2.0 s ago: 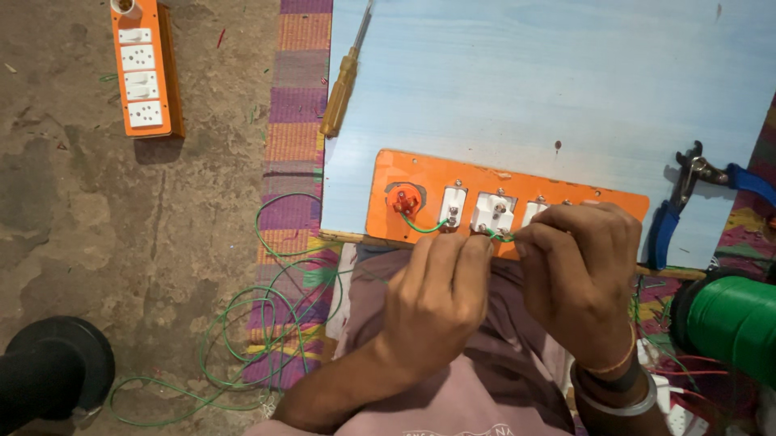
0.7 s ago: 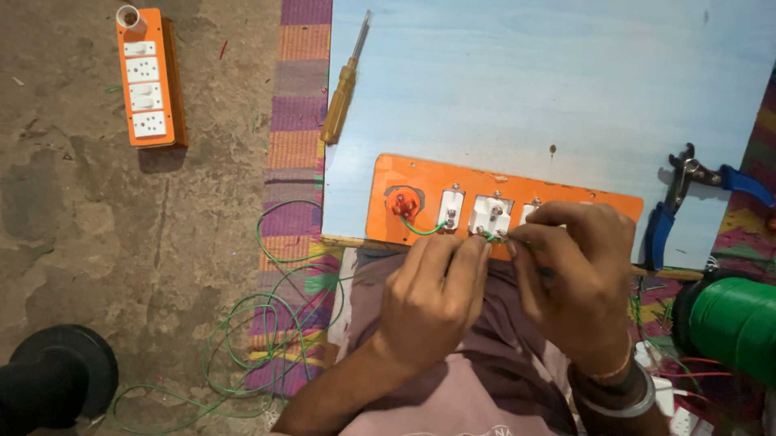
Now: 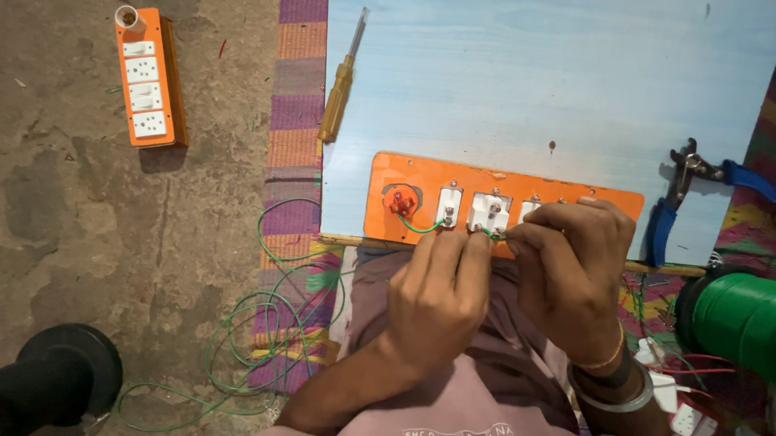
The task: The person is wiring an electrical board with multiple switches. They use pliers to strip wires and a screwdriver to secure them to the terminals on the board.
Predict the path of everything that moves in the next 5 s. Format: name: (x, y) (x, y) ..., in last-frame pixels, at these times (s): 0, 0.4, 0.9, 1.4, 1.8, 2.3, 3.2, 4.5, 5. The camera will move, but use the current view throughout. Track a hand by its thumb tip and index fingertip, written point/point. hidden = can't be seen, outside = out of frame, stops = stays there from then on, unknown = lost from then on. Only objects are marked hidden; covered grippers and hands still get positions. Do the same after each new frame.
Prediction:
long green wire: (269, 305) (270, 305) (278, 302) (279, 304) (282, 301) (288, 303) (274, 294) (257, 295) (257, 296)
left hand: (475, 250)/(478, 238) (472, 247)/(478, 229) (488, 237)/(476, 237) (480, 244)/(480, 232) (474, 255)/(485, 227) (482, 243)/(480, 232) stops
right hand: (511, 237)/(517, 233) (516, 237)/(519, 232) (516, 239)/(523, 231) (517, 236)/(520, 232) (516, 237)/(520, 233) (517, 235)/(520, 233) (518, 237)/(525, 232) (518, 230)/(522, 217) (524, 240)/(529, 229)

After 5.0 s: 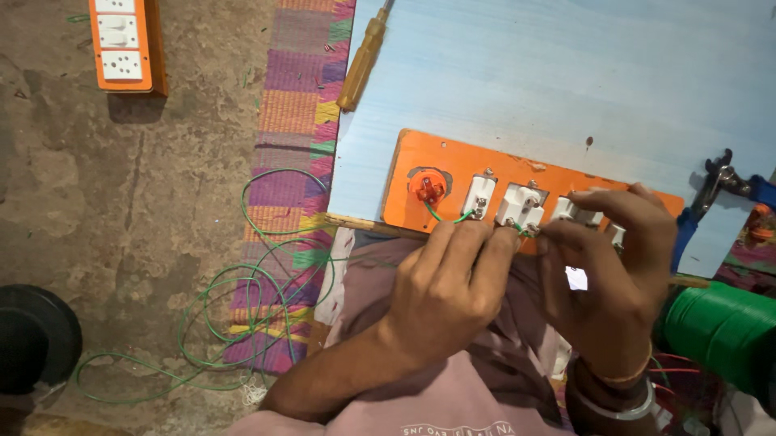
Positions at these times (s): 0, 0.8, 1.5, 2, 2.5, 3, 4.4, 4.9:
yellow-handled screwdriver: (369, 50) (369, 50) (369, 50) (369, 50) (369, 50) (369, 50) (634, 279) (621, 295)
long green wire: (252, 279) (255, 279) (268, 283) (269, 289) (309, 287) (262, 314) (249, 289) (244, 291)
left hand: (502, 241)/(503, 228) (501, 250)/(511, 225) (516, 247)/(511, 224) (524, 248)/(528, 220) (519, 233)/(530, 213) (497, 244)/(524, 215) (528, 236)/(534, 216) (524, 234)/(536, 215)
right hand: (543, 238)/(552, 229) (551, 233)/(549, 230) (552, 237)/(565, 226) (569, 228)/(590, 224) (767, 270)/(728, 221) (498, 58)/(456, 42) (618, 292)/(604, 242) (612, 315)/(692, 307)

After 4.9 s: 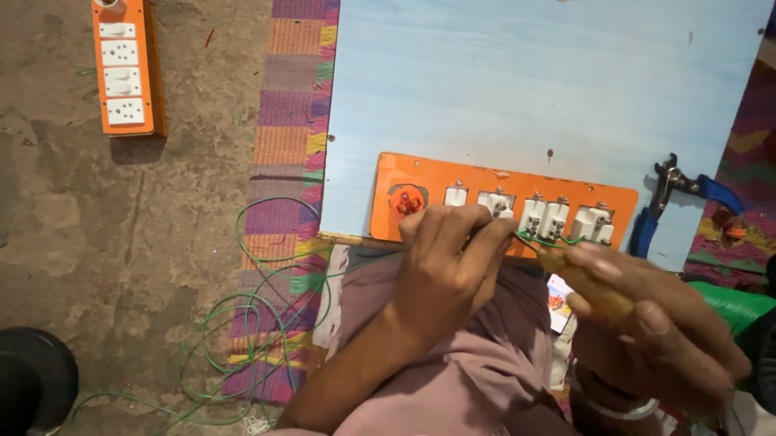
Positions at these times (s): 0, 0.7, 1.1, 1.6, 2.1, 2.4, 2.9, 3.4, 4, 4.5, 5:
yellow-handled screwdriver: (580, 279) (568, 262) (559, 266) (589, 195) (618, 124) (635, 82) (507, 166) stops
blue-handled wire stripper pliers: (671, 194) (671, 194) (671, 194) (671, 194) (671, 194) (671, 194) (652, 206) (570, 232) (431, 275) (423, 267) (437, 298)
long green wire: (247, 305) (241, 310) (237, 324) (278, 298) (252, 336) (246, 326) (238, 327) (231, 326) (208, 340) stops
left hand: (502, 239)/(510, 220) (504, 238)/(510, 219) (501, 239)/(507, 218) (483, 249)/(481, 222) (498, 246)/(499, 218) (437, 271)/(420, 248) (418, 274)/(415, 260) (395, 283)/(403, 258) (395, 222)/(396, 199) (394, 234)/(396, 200) (380, 236)/(389, 213)
right hand: (581, 302)/(640, 285) (563, 300)/(601, 266) (574, 274)/(599, 259) (612, 294)/(569, 295) (703, 245)/(654, 270) (676, 58)/(689, 57) (619, 233)/(657, 173) outside/(708, 286) (468, 312)/(396, 264) (458, 293)/(393, 259) (433, 354)/(410, 264)

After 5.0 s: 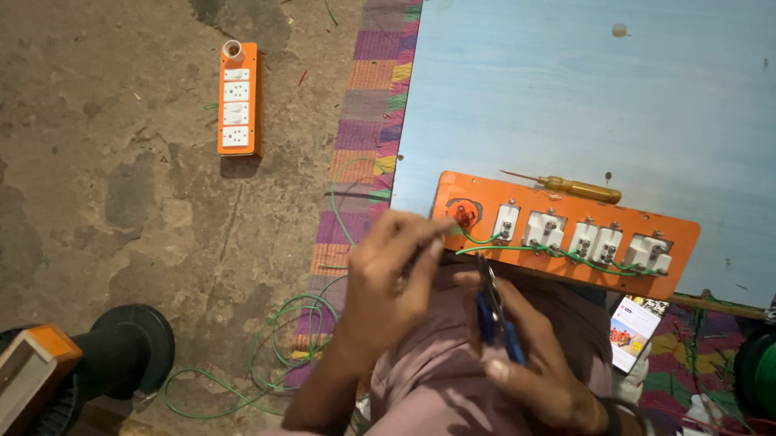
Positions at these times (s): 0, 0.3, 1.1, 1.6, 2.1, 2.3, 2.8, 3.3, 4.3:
blue-handled wire stripper pliers: (492, 305) (513, 326) (511, 357) (578, 347) (610, 278) (613, 278) (618, 282) (620, 285) (617, 70)
long green wire: (296, 312) (302, 315) (298, 313) (305, 313) (324, 312) (325, 313) (318, 311) (315, 308) (308, 306)
short green wire: (500, 248) (500, 248) (500, 248) (514, 250) (583, 232) (588, 234) (590, 236) (587, 235) (496, 259)
left hand: (442, 243)/(452, 222) (471, 293)/(478, 271) (483, 346)/(455, 333) (496, 258)/(485, 242) (569, 245)/(582, 221) (569, 244)/(587, 221) (579, 250)/(578, 235) (605, 261)/(555, 237) (479, 266)/(477, 261)
right hand: (486, 360)/(468, 275) (492, 372)/(501, 264) (511, 402)/(504, 319) (542, 376)/(566, 288) (583, 320)/(611, 224) (592, 322)/(613, 223) (608, 329)/(620, 235) (606, 327)/(623, 249) (502, 277)/(502, 267)

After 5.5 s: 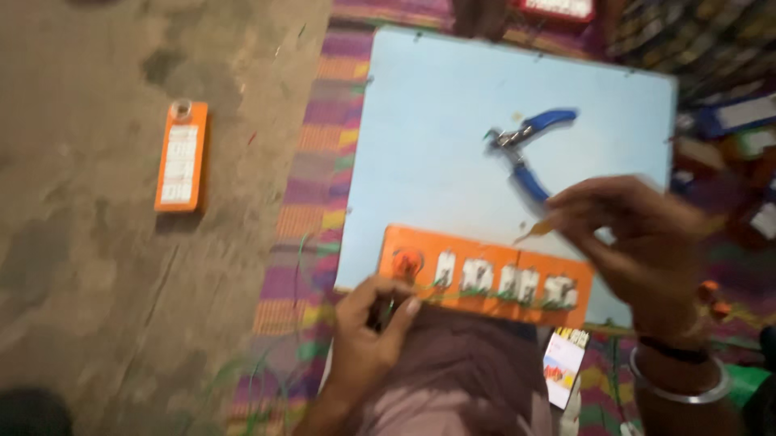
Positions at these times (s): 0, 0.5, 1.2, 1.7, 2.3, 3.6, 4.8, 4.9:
yellow-handled screwdriver: (552, 223) (451, 271) (422, 273) (426, 265) (419, 261) (414, 267) hidden hidden
long green wire: (273, 361) (245, 371) (231, 372) (229, 374) (225, 376) (226, 376) (238, 371) (237, 370)
short green wire: (446, 294) (446, 294) (446, 294) (446, 294) hidden hidden (434, 285) (429, 285)
left hand: (415, 301)/(407, 295) (415, 274)/(416, 252) stops
right hand: (558, 225)/(567, 197) (481, 279)/(495, 256) (439, 287)/(442, 263) (448, 265)/(443, 247) (452, 250)/(446, 232) (445, 249)/(450, 229) (438, 297)/(439, 286) (436, 295)/(435, 284)

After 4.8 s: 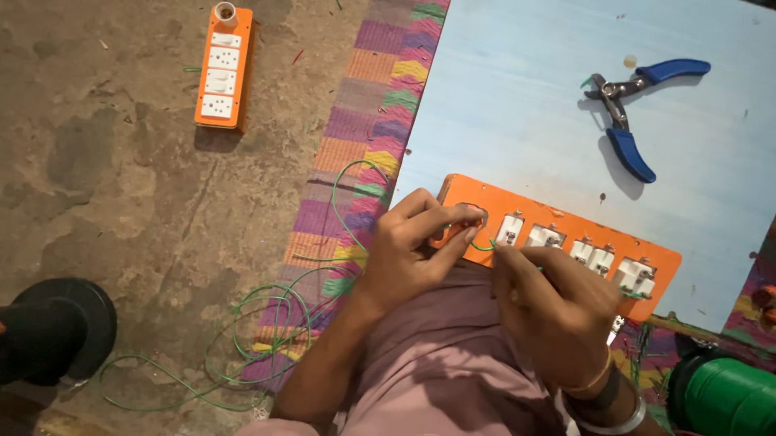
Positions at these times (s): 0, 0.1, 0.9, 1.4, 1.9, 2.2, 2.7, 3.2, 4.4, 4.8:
yellow-handled screwdriver: hidden hidden (505, 287) (495, 282) (496, 282) (493, 277) (519, 296) (549, 301) (535, 283) (542, 286)
short green wire: (495, 246) (488, 245) (484, 239) (481, 234) (480, 232) (479, 229) (492, 240) (502, 249) (502, 238) (505, 240)
right hand: (497, 259)/(502, 248) (495, 256)/(498, 245) (490, 249)/(494, 240) (487, 242)/(491, 238) (485, 241)/(491, 238) (482, 238)/(485, 230) (498, 256)/(509, 243) (527, 263)/(532, 259) (520, 246)/(524, 241) (522, 258)/(534, 242)

